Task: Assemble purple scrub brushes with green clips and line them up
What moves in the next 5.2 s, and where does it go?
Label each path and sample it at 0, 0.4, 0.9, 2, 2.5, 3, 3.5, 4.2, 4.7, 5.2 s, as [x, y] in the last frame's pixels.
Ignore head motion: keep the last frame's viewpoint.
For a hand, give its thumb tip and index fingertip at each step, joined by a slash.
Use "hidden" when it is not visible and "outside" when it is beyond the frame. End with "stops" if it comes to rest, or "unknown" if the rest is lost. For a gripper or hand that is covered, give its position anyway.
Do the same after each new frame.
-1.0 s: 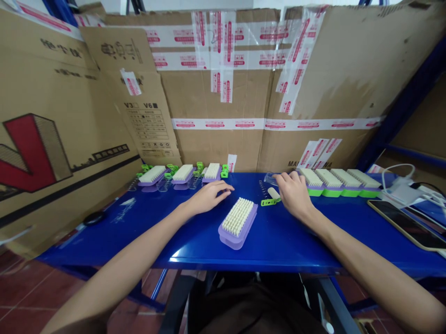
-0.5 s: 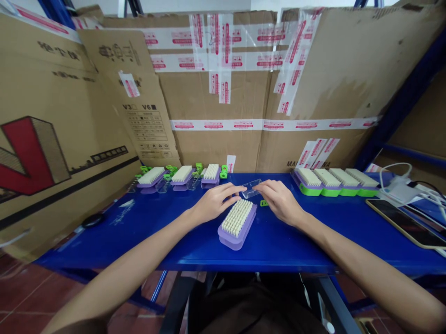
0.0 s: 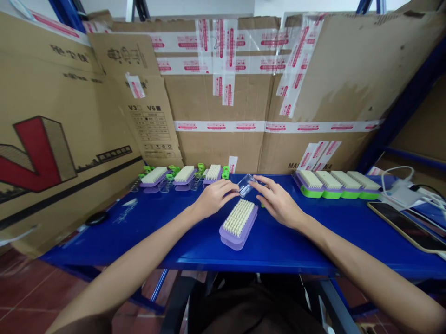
clear plastic cap: [245, 185] [227, 181] [225, 186] hidden hidden hidden hidden hidden [222, 185] [222, 185]
green clip with metal spring: [269, 203] [269, 203] [269, 203] [269, 203] [269, 203] [266, 201] [263, 189] [255, 185] [232, 165] [225, 161]
left hand: [238, 194]/[239, 193] [225, 186]/[224, 185] [224, 188]/[224, 186] [224, 188]/[230, 185] [225, 184]/[227, 187] [225, 184]/[228, 181] [226, 185]/[228, 181] [224, 181]/[227, 177] [217, 177]/[213, 179] [219, 181]/[216, 182]
right hand: [260, 196]/[248, 183] [258, 198]/[249, 184] [259, 198]/[250, 187] [259, 199]/[251, 189] [261, 195]/[258, 187] [259, 203]/[261, 195] [268, 196]/[260, 196] [262, 200]/[252, 196] [259, 199]/[251, 188] [258, 200]/[251, 189]

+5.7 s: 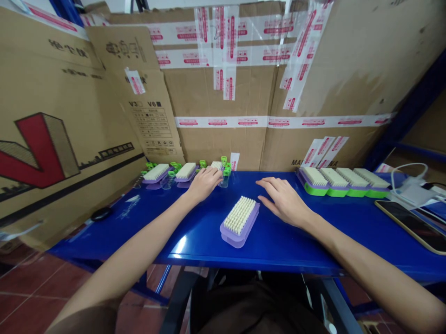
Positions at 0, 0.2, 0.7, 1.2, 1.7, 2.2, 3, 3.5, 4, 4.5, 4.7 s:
left hand: [222, 180]/[220, 180] [222, 180]/[221, 180] [222, 179]/[224, 177] [223, 179]/[223, 180] [221, 176]/[221, 177] [221, 175]/[221, 176] [222, 177]/[222, 179] [223, 178]/[226, 178] [222, 181]/[230, 178] stops
right hand: [260, 196]/[254, 183] [260, 196]/[254, 184] [260, 197]/[253, 184] [259, 198]/[254, 184] [259, 198]/[254, 185] [259, 198]/[254, 185] [258, 199]/[254, 186] [266, 188]/[263, 180] [271, 190]/[275, 182] [270, 194]/[276, 187] [270, 195]/[274, 186]

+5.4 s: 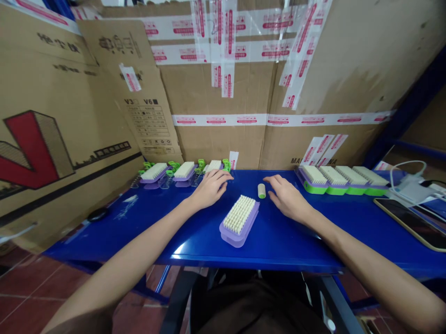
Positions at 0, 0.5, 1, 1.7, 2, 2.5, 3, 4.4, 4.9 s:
purple scrub brush: [239, 219] [239, 219] [239, 219] [239, 219] [239, 219] [239, 219] [239, 219] [237, 220] [245, 199]
small white and green roller: [261, 190] [250, 190] [242, 187] [238, 188] [235, 174] hidden hidden [232, 170] [232, 170]
left hand: [226, 183]/[234, 180] [230, 186]/[237, 184] [236, 194]/[245, 193] [236, 194]/[239, 192] [233, 182]/[236, 180] [238, 168]/[239, 168] [238, 171]/[239, 172] [227, 177]/[220, 184] [240, 188]/[241, 185]
right hand: [271, 191]/[263, 181] [270, 194]/[264, 189] [270, 194]/[265, 189] [268, 195]/[265, 190] [268, 196]/[265, 191] [267, 196]/[265, 192] [267, 196]/[266, 194] [246, 234]/[239, 216] [253, 205]/[248, 192]

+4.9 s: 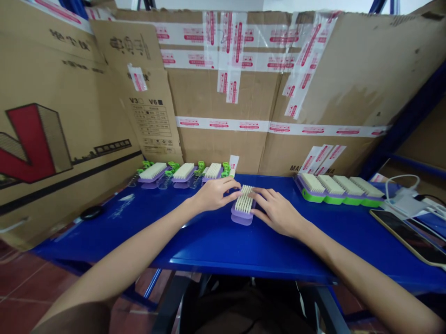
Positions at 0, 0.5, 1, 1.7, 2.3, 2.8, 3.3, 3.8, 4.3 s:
purple scrub brush: [244, 204] [255, 197] [248, 191] [246, 183] [242, 179] stops
purple scrub brush with green clip: [311, 186] [311, 186] [311, 186] [311, 186] [311, 186] [311, 186] [311, 182] [309, 185] [289, 192]
left hand: [240, 193]/[240, 189] [245, 209]/[255, 192] [240, 205]/[247, 190] [239, 191]/[249, 183] [234, 185]/[245, 176] [234, 186]/[244, 177] [229, 179]/[233, 180] [237, 197]/[243, 198] [240, 200]/[243, 196]
right hand: [251, 211]/[247, 197] [260, 202]/[262, 201] [257, 209]/[252, 193] [256, 206]/[250, 198] [256, 208]/[252, 202] [262, 199]/[260, 193] [291, 187]/[300, 172] [291, 190]/[299, 181] [277, 187]/[281, 184]

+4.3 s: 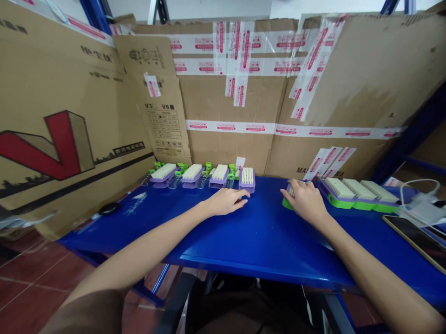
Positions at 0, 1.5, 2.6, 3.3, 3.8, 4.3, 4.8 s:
purple scrub brush with green clip: [295, 194] [257, 208] [259, 210] [258, 209] [262, 214] [259, 210] [255, 206]
clear plastic cap: hidden hidden hidden hidden [285, 227] [279, 217] [274, 209]
left hand: [245, 201]/[248, 197] [254, 210]/[249, 201] [256, 206]/[253, 205] [255, 215]/[255, 195] [257, 217]/[251, 205] [255, 209]/[244, 208] [251, 198]/[244, 201]
right hand: [282, 189]/[287, 186] [259, 212]/[262, 205] [264, 201]/[264, 206] [261, 210]/[260, 203] [265, 200]/[269, 207] [261, 213]/[263, 203] [263, 222]/[264, 200]

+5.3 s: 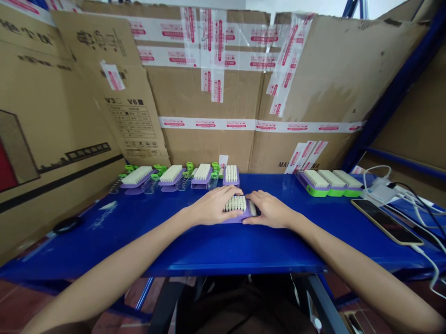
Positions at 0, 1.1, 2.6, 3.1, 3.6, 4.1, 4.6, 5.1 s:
purple scrub brush with green clip: [235, 208] [223, 210] [223, 210] [226, 211] [226, 211] [227, 211] [229, 210] [233, 210]
clear plastic cap: [254, 209] [254, 205] [263, 191] hidden hidden hidden hidden hidden
left hand: [243, 213]/[242, 197] [234, 196]/[221, 200] [234, 202]/[221, 203] [236, 207]/[225, 201] [238, 218]/[226, 201] [239, 216]/[236, 200] [241, 223]/[236, 200] [242, 217]/[240, 195]
right hand: [242, 224]/[244, 202] [245, 220]/[244, 199] [256, 200]/[255, 184] [253, 202]/[252, 186] [252, 204]/[249, 188] [251, 205]/[247, 190] stops

